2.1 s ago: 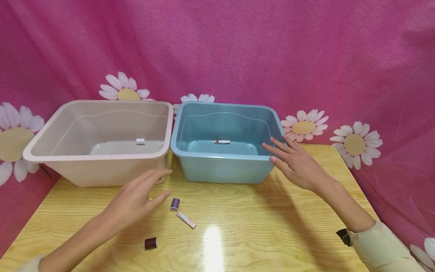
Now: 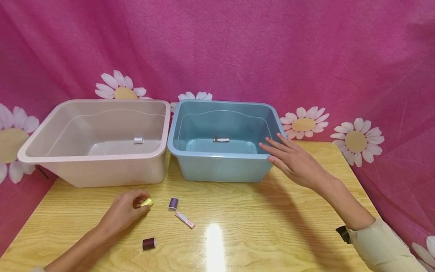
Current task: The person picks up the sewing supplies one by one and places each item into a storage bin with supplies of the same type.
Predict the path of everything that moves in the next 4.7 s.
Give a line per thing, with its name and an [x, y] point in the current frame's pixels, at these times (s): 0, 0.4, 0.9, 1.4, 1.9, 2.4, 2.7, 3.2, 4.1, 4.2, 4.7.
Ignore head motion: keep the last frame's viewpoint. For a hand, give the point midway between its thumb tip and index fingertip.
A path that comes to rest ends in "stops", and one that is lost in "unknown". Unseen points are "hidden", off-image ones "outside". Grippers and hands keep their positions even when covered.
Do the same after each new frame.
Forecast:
yellow thread spool: [146, 203] [146, 203] [146, 202] [144, 195] [118, 168] [110, 145] [109, 136] [116, 130] [127, 131] [128, 131] [133, 137]
left hand: [156, 198] [156, 199] [157, 198] [154, 193] [129, 168] [121, 146] [120, 137] [127, 130] [138, 132] [138, 132] [141, 137]

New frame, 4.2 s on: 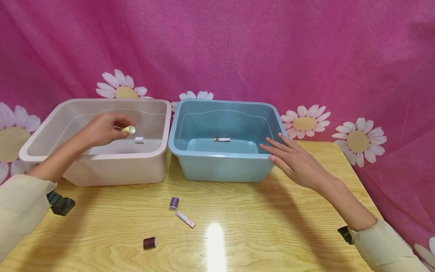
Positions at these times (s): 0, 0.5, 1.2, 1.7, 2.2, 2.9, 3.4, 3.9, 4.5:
yellow thread spool: [128, 130] [134, 136] [136, 139] [149, 150] stops
left hand: [139, 131] [142, 137] [143, 140] [144, 136] [137, 130] [141, 177] [162, 211] [169, 231] [167, 236]

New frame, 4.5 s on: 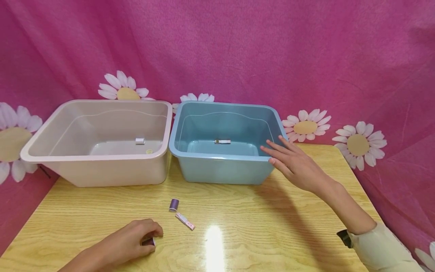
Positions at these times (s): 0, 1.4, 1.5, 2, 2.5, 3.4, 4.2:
dark maroon thread spool: [149, 243] [139, 209] [137, 205] [129, 184] [122, 165] [125, 135] [125, 127]
left hand: [167, 238] [153, 209] [151, 204] [145, 184] [138, 167] [139, 137] [138, 127]

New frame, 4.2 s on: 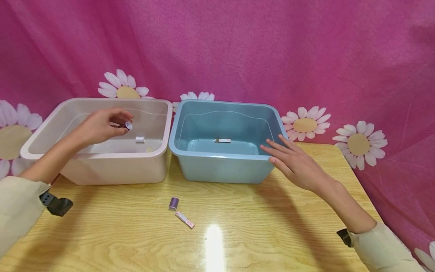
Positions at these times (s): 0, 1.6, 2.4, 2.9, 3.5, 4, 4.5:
dark maroon thread spool: [125, 125] [123, 127] [124, 131] [124, 132] [124, 132] [136, 150] [136, 150]

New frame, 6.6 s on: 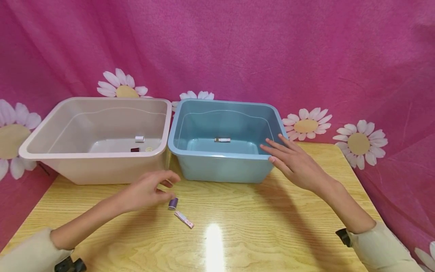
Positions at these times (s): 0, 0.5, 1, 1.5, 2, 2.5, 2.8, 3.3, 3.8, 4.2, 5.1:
purple thread spool: [173, 203] [173, 203] [174, 203] [169, 205] [167, 200] [158, 189] [152, 179] [136, 156] [128, 141] [124, 133] [123, 123]
left hand: [182, 187] [184, 193] [183, 202] [180, 204] [177, 199] [170, 189] [165, 179] [150, 158] [143, 144] [137, 136] [136, 127]

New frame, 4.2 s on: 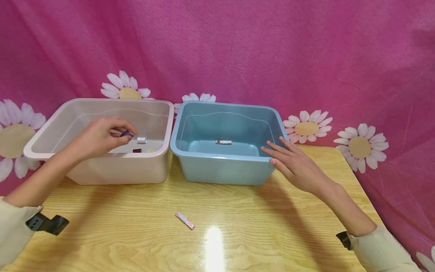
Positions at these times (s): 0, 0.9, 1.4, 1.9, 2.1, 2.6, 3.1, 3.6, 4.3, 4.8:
purple thread spool: [127, 134] [126, 124] [123, 122] [120, 122] [120, 123] [120, 125] [120, 128] [123, 134] hidden hidden
left hand: [140, 137] [139, 127] [137, 127] [133, 128] [132, 129] [132, 130] [132, 134] [134, 139] [133, 138] [138, 135]

